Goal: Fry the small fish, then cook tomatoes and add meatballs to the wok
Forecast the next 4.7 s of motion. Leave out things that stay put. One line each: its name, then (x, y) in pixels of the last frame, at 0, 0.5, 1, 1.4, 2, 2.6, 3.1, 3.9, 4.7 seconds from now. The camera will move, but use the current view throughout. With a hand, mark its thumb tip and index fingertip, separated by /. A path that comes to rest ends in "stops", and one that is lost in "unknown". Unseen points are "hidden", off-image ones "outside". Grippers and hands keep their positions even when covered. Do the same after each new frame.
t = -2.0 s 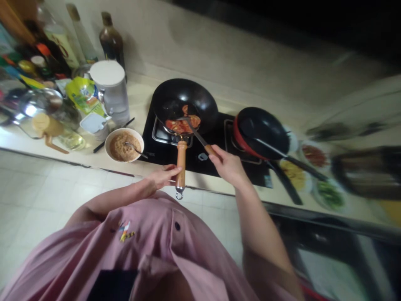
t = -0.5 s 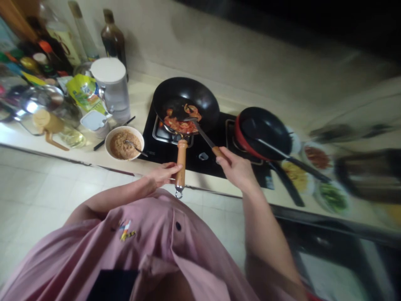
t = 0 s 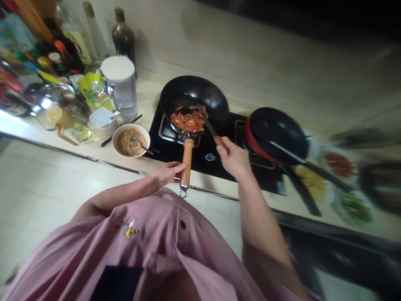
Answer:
wooden-handled spatula: (210, 128) (209, 132) (209, 136) stops
left hand: (190, 163)/(185, 167) (146, 166)/(147, 169) (125, 156)/(125, 151) (127, 152)/(129, 144) (119, 150)/(122, 149) (118, 150)/(118, 150) (117, 148)/(114, 150) (117, 149)/(115, 150) (118, 151)/(118, 150)

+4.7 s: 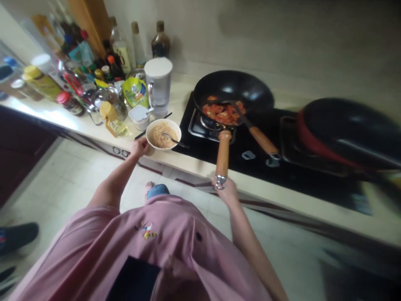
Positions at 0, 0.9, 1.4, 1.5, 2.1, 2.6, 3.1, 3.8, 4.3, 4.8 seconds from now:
metal spoon with dark handle: (174, 140) (173, 136) (163, 141) (171, 145) (163, 138) (161, 141) (165, 142) (173, 136) (165, 135) (158, 142)
left hand: (147, 145)/(147, 145) (158, 144)/(153, 135) (160, 145)/(157, 136) (160, 145)/(158, 136) (159, 145)/(161, 137) unknown
right hand: (213, 176)/(214, 176) (173, 137)/(170, 138) (165, 147)/(162, 149) (171, 147)/(168, 150) (166, 140)/(165, 146) (165, 143)/(164, 149) (162, 147)/(163, 153) (170, 140)/(169, 146) (163, 135)/(162, 142) (160, 145)/(162, 150)

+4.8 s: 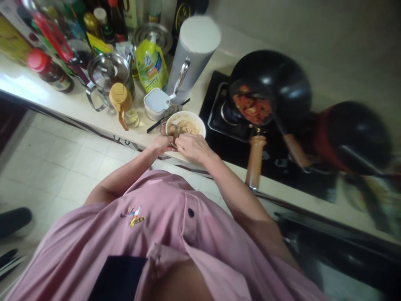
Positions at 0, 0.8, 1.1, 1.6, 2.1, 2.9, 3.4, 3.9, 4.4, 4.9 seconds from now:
metal spoon with dark handle: (178, 138) (197, 135) (195, 136) (190, 137) (191, 142) (185, 143) (192, 128) (182, 139) (186, 133) (194, 144)
right hand: (182, 142)/(182, 147) (192, 142)/(189, 147) (194, 143)/(191, 148) (190, 143)/(186, 147) (189, 144)/(186, 149) (189, 148)/(186, 153) (186, 140)/(183, 142) (185, 146)/(180, 147) (184, 136)/(181, 136) (191, 146)/(187, 149)

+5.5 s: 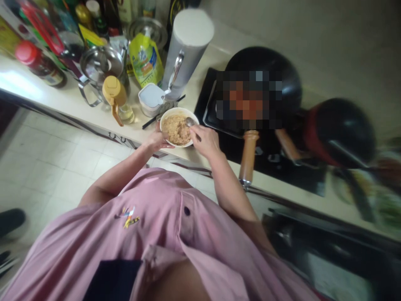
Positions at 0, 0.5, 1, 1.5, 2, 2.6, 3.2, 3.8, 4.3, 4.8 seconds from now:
metal spoon with dark handle: (194, 130) (182, 127) (181, 141) (179, 137) (186, 137) (187, 140) (183, 142) (183, 139) (183, 134) (190, 134)
right hand: (188, 134)/(186, 137) (178, 133)/(176, 138) (182, 141)/(181, 146) (179, 137)/(177, 143) (182, 138)/(181, 144) (183, 143)/(180, 148) (183, 142)/(181, 149) (181, 139)/(179, 144) (182, 135)/(179, 142) (185, 137)/(183, 142)

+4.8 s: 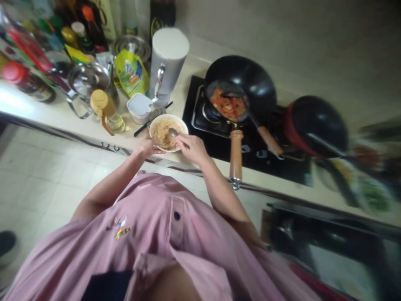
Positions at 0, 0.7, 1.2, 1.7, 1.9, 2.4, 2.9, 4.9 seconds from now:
metal spoon with dark handle: (179, 138) (168, 145) (172, 145) (176, 135) (176, 136) (163, 144) (171, 146) (168, 135)
right hand: (175, 142)/(173, 146) (170, 146)/(169, 152) (171, 146)/(170, 152) (169, 137)/(168, 143) (172, 139)/(170, 142) (167, 149)/(163, 151) (172, 150)/(167, 153) (169, 141)/(166, 144)

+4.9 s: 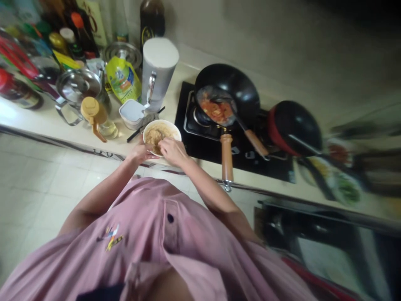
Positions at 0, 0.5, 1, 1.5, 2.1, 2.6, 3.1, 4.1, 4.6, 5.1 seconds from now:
metal spoon with dark handle: (162, 140) (164, 145) (162, 148) (168, 147) (165, 149) (170, 149) (172, 147) (168, 141) (158, 145) (166, 147)
right hand: (164, 147)/(161, 150) (163, 150)/(161, 154) (162, 152)/(158, 155) (168, 156)/(164, 159) (168, 156)/(164, 158) (171, 153)/(166, 156) (172, 151)/(168, 154) (166, 147)/(162, 151) (162, 151)/(160, 154) (166, 153)/(163, 156)

